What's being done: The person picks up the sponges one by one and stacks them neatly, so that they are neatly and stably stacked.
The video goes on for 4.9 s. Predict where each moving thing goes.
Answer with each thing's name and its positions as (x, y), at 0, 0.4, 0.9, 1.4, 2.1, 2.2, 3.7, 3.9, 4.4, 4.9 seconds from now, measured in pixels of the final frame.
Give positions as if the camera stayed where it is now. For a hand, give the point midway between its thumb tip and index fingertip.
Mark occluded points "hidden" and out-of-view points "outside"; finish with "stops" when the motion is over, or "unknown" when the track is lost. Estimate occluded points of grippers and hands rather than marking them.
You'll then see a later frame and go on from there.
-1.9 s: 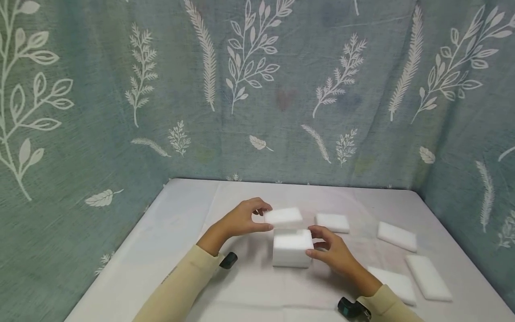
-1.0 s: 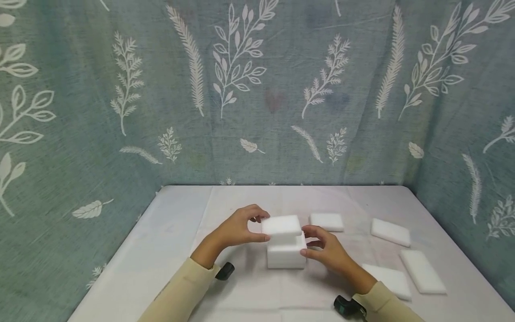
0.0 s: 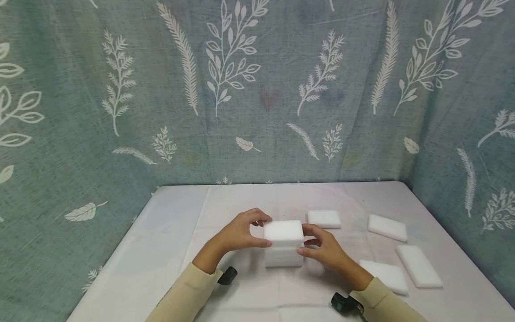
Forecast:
right hand: (287, 238) (287, 237) (287, 237) (288, 237) (288, 236) (288, 236) (299, 238) (308, 242) (337, 253) (358, 267)

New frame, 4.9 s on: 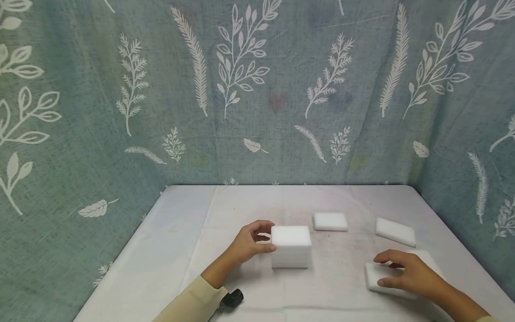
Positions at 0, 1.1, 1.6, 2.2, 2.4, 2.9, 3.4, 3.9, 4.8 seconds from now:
white rectangular sponge: (389, 280) (387, 269) (366, 253) (346, 239) (342, 233) (329, 224) (316, 224) (305, 226) (294, 228)
right hand: (365, 270) (366, 269) (346, 253) (331, 239) (327, 235) (315, 227) (302, 228) (292, 231) (281, 234)

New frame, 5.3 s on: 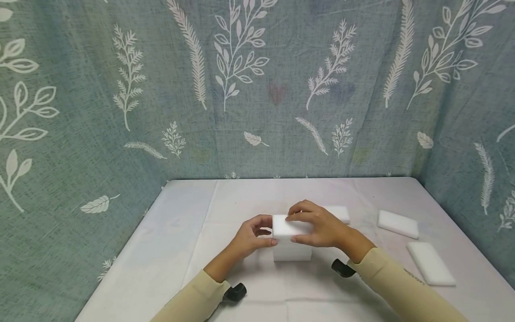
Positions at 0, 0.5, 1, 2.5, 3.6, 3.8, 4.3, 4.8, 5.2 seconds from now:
right hand: (279, 230) (280, 229) (281, 229) (288, 228) (319, 212) (321, 212) (322, 214) stops

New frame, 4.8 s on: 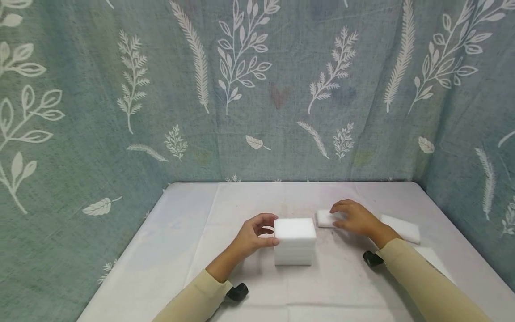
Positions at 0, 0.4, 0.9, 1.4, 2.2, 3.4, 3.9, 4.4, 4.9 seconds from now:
white rectangular sponge: (333, 218) (334, 218) (334, 219) (336, 214) (331, 204) (319, 204) (316, 209) (310, 213) (305, 216)
right hand: (322, 218) (322, 221) (323, 221) (323, 217) (319, 208) (308, 209) (305, 213) (298, 217) (293, 221)

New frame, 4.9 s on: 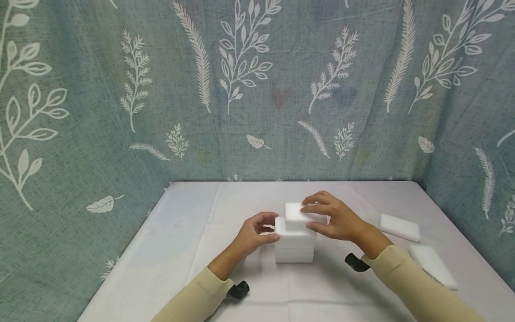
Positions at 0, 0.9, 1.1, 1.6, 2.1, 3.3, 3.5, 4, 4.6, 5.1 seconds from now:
white rectangular sponge: (306, 214) (299, 217) (297, 219) stops
right hand: (294, 219) (288, 223) (287, 224) (285, 227) (285, 227) (286, 228) (288, 227) (293, 224) stops

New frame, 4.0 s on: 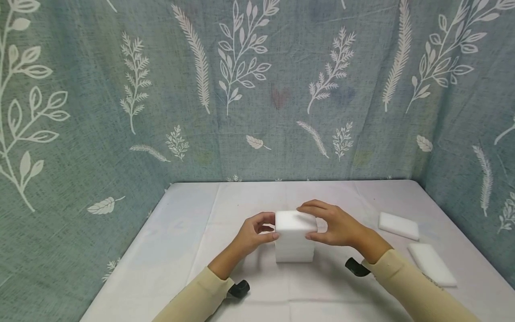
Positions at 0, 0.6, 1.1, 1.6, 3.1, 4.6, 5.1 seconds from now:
right hand: (292, 223) (291, 223) (293, 223) (302, 222) (347, 217) (375, 219) (378, 223)

